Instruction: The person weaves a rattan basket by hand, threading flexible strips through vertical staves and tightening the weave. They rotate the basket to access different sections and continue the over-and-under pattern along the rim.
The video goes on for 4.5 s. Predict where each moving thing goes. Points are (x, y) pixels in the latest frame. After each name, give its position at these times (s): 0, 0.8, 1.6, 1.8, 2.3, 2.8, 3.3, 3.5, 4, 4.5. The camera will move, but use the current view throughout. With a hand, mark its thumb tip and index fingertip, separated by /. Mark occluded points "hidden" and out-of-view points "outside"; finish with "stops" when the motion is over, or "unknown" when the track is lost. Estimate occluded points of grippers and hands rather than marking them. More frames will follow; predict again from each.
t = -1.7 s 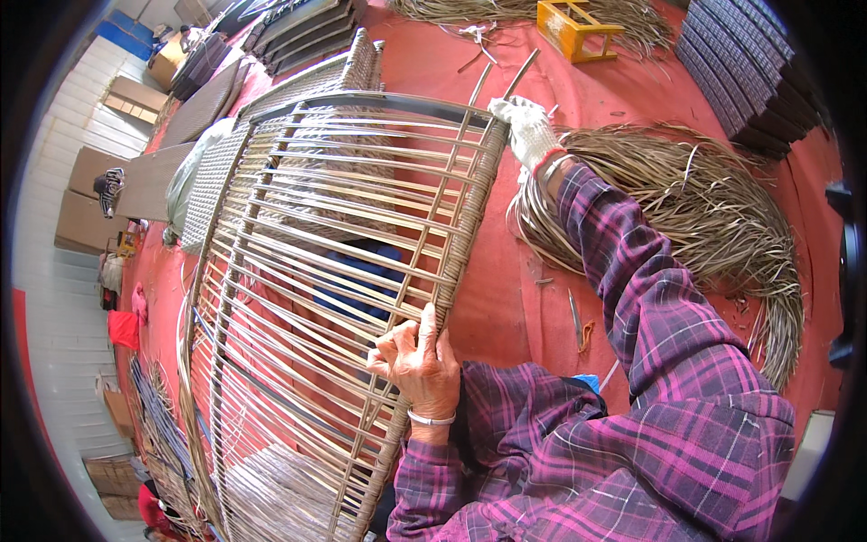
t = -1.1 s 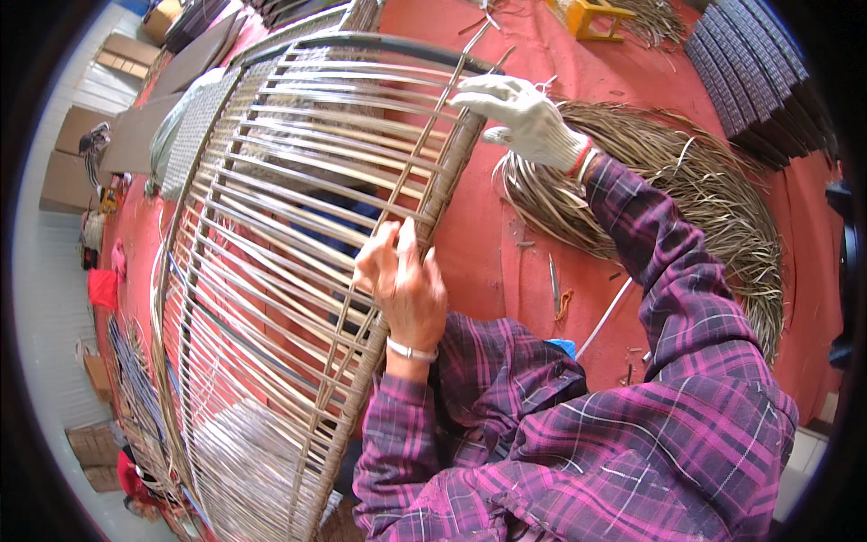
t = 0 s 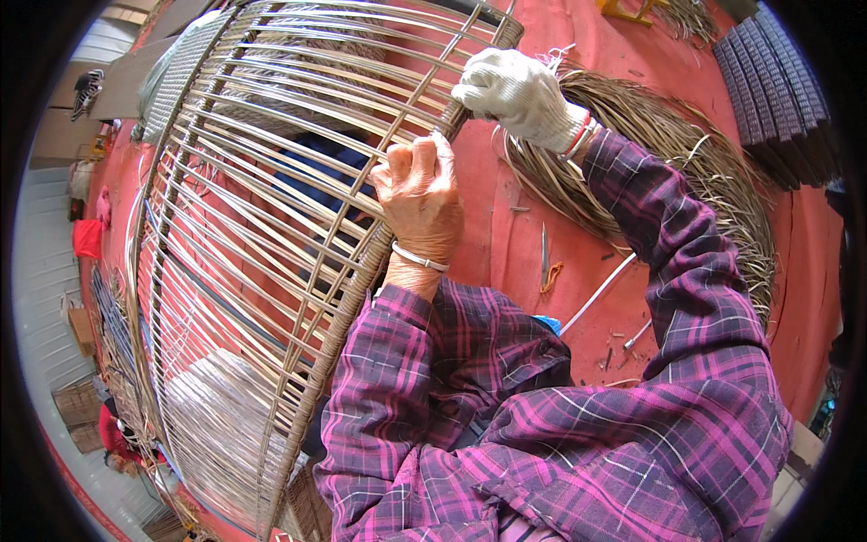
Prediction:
curved rattan frame with staves: (264, 217) (266, 208) (273, 190) (275, 187) (282, 184) (279, 176) (279, 178) (283, 175) (247, 236) (231, 259)
long brown rattan strip: (363, 241) (367, 231) (378, 217) (380, 216) (383, 213) (385, 211) (387, 214) (392, 213) (349, 271) (345, 271)
left hand: (435, 167)/(440, 135) (443, 156)/(445, 136) (471, 88)/(471, 68) (477, 79)/(479, 65) (488, 82)/(488, 66) (485, 87)/(489, 61) (484, 87)/(494, 62) (490, 87)/(499, 67) (460, 177)/(460, 132) (378, 299)/(340, 268)
right hand: (474, 104)/(462, 98) (461, 133)/(452, 125) (499, 51)/(470, 41) (498, 52)/(478, 47) (507, 51)/(487, 35) outside/(521, 13) (519, 30)/(511, 11) (518, 26)/(513, 17) (521, 37)/(525, 23) (410, 227)/(371, 219)

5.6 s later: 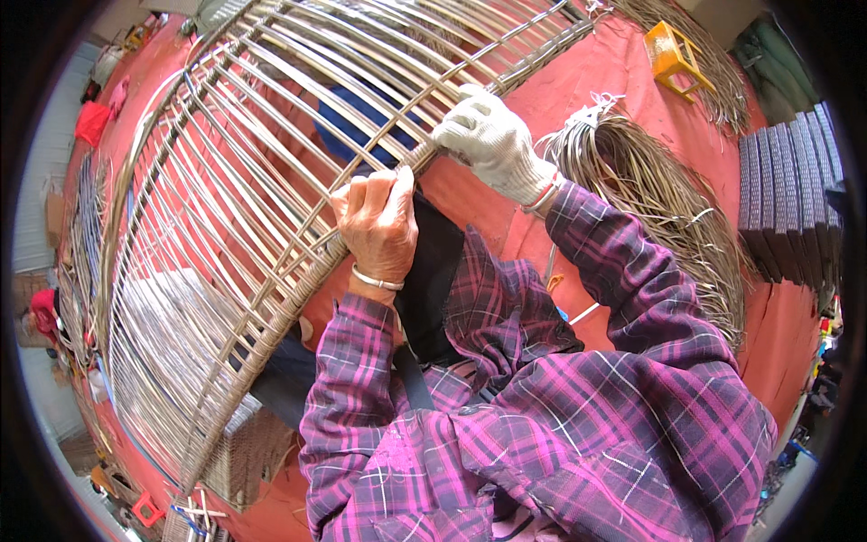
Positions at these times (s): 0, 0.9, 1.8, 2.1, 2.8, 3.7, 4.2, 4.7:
curved rattan frame with staves: (278, 142) (303, 137) (268, 145) (258, 167) (252, 189) (231, 233) (224, 265) (199, 273)
long brown rattan strip: (370, 187) (371, 193) (359, 197) (349, 219) (356, 226) (333, 251) (324, 267) (326, 255)
left hand: (406, 188)/(411, 169) (466, 130)/(472, 106) (312, 290)/(289, 259) (329, 278)/(308, 237) (345, 274)/(340, 247) (299, 320)/(278, 305) (300, 321)/(287, 312) (307, 312)/(295, 297)
right hand: (454, 146)/(445, 139) (490, 107)/(480, 99) (448, 168)/(436, 127) (365, 226)/(340, 215) (372, 229)/(358, 230) (313, 290)/(292, 286) (321, 296)/(306, 299) (337, 266)/(301, 272)

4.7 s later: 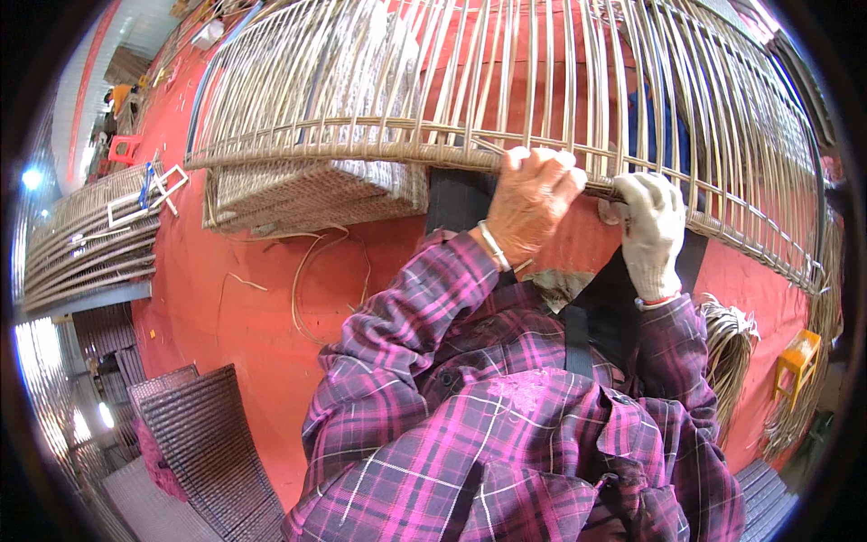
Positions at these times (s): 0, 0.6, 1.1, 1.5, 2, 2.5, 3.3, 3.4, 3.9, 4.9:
curved rattan frame with staves: (549, 61) (608, 91) (589, 79) (550, 54) (527, 55) (523, 56) (538, 66) (537, 72) (556, 71) (581, 87)
long brown rattan strip: (585, 149) (585, 149) (585, 149) (555, 155) (523, 108) (543, 91) (593, 123) stops
long brown rattan strip: (585, 179) (600, 190) (536, 178) (536, 178) (536, 178) (536, 178) (539, 174) (540, 175) (545, 168) (567, 180)
left hand: (569, 194)/(578, 176) (574, 199)/(587, 190) (498, 180)/(510, 157) (427, 144)/(432, 130) (479, 123)/(482, 110) (485, 78)/(505, 57) (441, 175)/(446, 136) (432, 185)/(440, 154) (422, 187)/(436, 153) (507, 183)/(522, 172)
right hand: (624, 204)/(619, 176) (620, 207)/(619, 194) (589, 184)/(585, 159) (525, 143)/(530, 140) (520, 95)/(516, 96) (536, 80)/(536, 77) (486, 179)/(491, 158) (490, 183)/(491, 161) (506, 181)/(493, 162) (547, 194)/(542, 185)

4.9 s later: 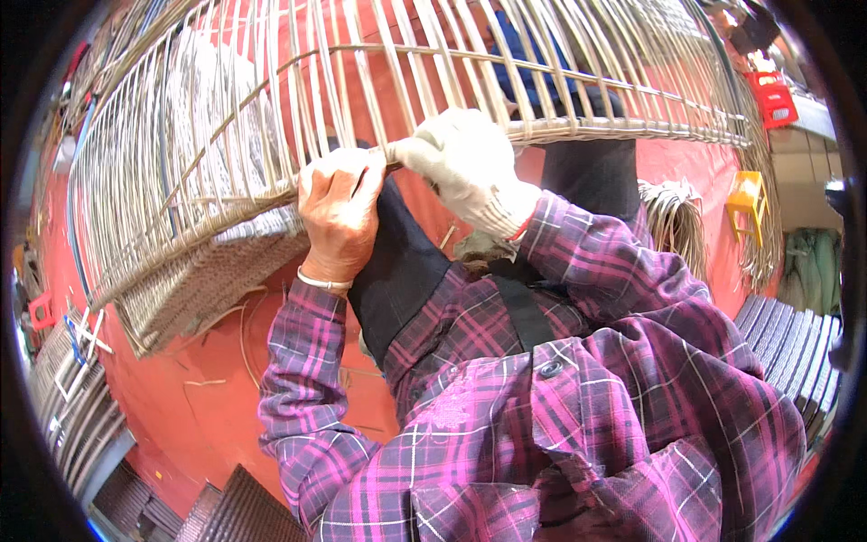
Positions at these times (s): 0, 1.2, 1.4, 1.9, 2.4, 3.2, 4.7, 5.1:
curved rattan frame with staves: (406, 41) (453, 29) (442, 18) (477, 19) (522, 10) (467, 19) (444, 22) (537, 23)
long brown rattan strip: (427, 50) (427, 50) (427, 50) (427, 50) (427, 50) (427, 50) (443, 131) (419, 151)
long brown rattan strip: (436, 138) (460, 139) (453, 131) (477, 130) (497, 125) (485, 130) hidden hidden
left hand: (369, 174)/(379, 156) (446, 153)/(467, 137) (433, 157)/(456, 137) (515, 139)/(536, 122) (511, 209)/(522, 204) (618, 136)/(633, 123) (213, 255)/(207, 238) (201, 222)/(198, 204)
right hand: (414, 165)/(404, 160) (502, 149)/(493, 130) (543, 159)/(539, 129) (552, 138)/(553, 125) (557, 143)/(557, 129) (657, 136)/(656, 119) (438, 182)/(443, 181) (612, 127)/(629, 107)

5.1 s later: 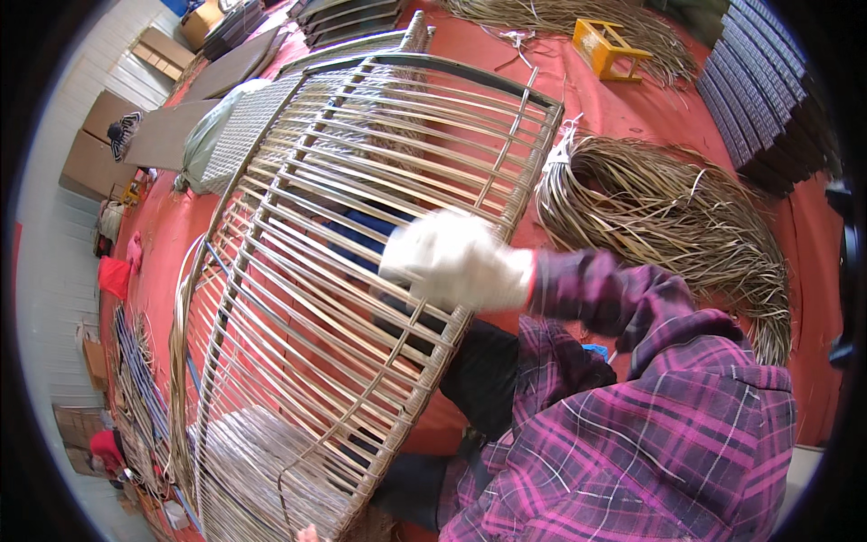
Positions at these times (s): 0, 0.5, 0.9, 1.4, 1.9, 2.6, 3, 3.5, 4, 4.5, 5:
curved rattan frame with staves: (305, 291) (305, 291) (305, 291) (305, 291) (305, 291) (331, 226) (351, 227) (348, 234) (346, 224) stops
long brown rattan strip: (400, 346) (433, 325) (422, 299) (364, 271) (336, 256) (323, 249) (333, 256) (321, 281) (298, 273) (303, 258) (299, 261)
left hand: (320, 512)/(309, 505) (301, 463)/(294, 456) (289, 464)/(284, 459) (248, 442)/(247, 440) (238, 449)/(239, 447) (248, 334)/(221, 313) (309, 252)/(268, 227) (307, 256)/(269, 227) (281, 248)/(270, 234) (319, 180)/(304, 161) (346, 136)/(343, 129)
right hand: (424, 282)/(409, 264) (523, 90)/(523, 97) (495, 63)/(496, 66) (389, 27)/(393, 28) (367, 11)/(375, 7) (399, 47)/(393, 48) (421, 73)/(409, 75) (404, 61)/(398, 63) (397, 60)/(404, 62) (386, 85)/(379, 81) (381, 83)/(375, 87)

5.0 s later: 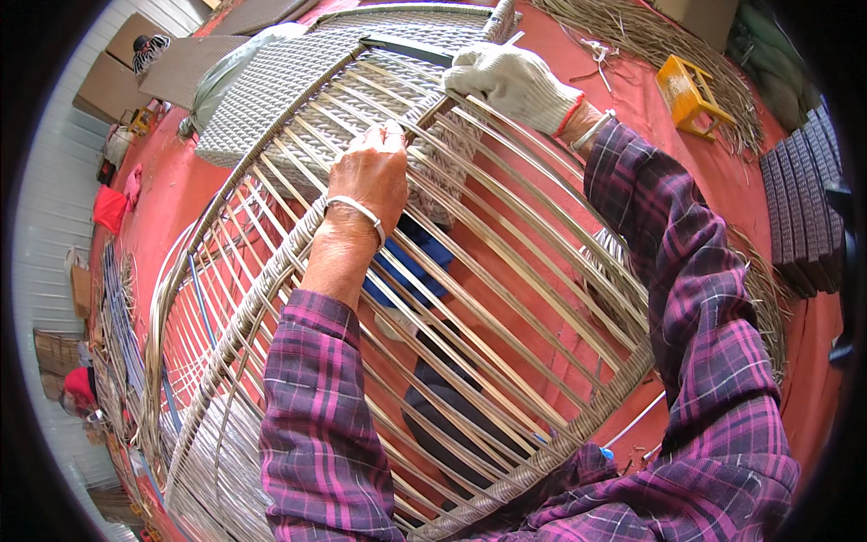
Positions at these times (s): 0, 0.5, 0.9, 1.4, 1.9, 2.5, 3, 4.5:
curved rattan frame with staves: (373, 278) (374, 279) (369, 282) (345, 303) (339, 321) (343, 320) (347, 318) (323, 351)
long brown rattan strip: (301, 268) (300, 271) (300, 268) (263, 322) (257, 329) (258, 324) (246, 296) (219, 327)
left hand: (393, 152)/(389, 138) (383, 150)/(385, 141) (381, 134)/(381, 127) (314, 232)/(312, 202) (312, 225)/(309, 207) (334, 221)/(325, 218) (314, 192)/(308, 194) (219, 325)/(217, 323)
right hand: (463, 83)/(451, 85) (454, 80)/(461, 80) (442, 71)/(445, 72) (373, 133)/(360, 133) (372, 149)/(350, 150) (353, 169)/(338, 152) (357, 154)/(354, 155) (309, 226)/(299, 200)

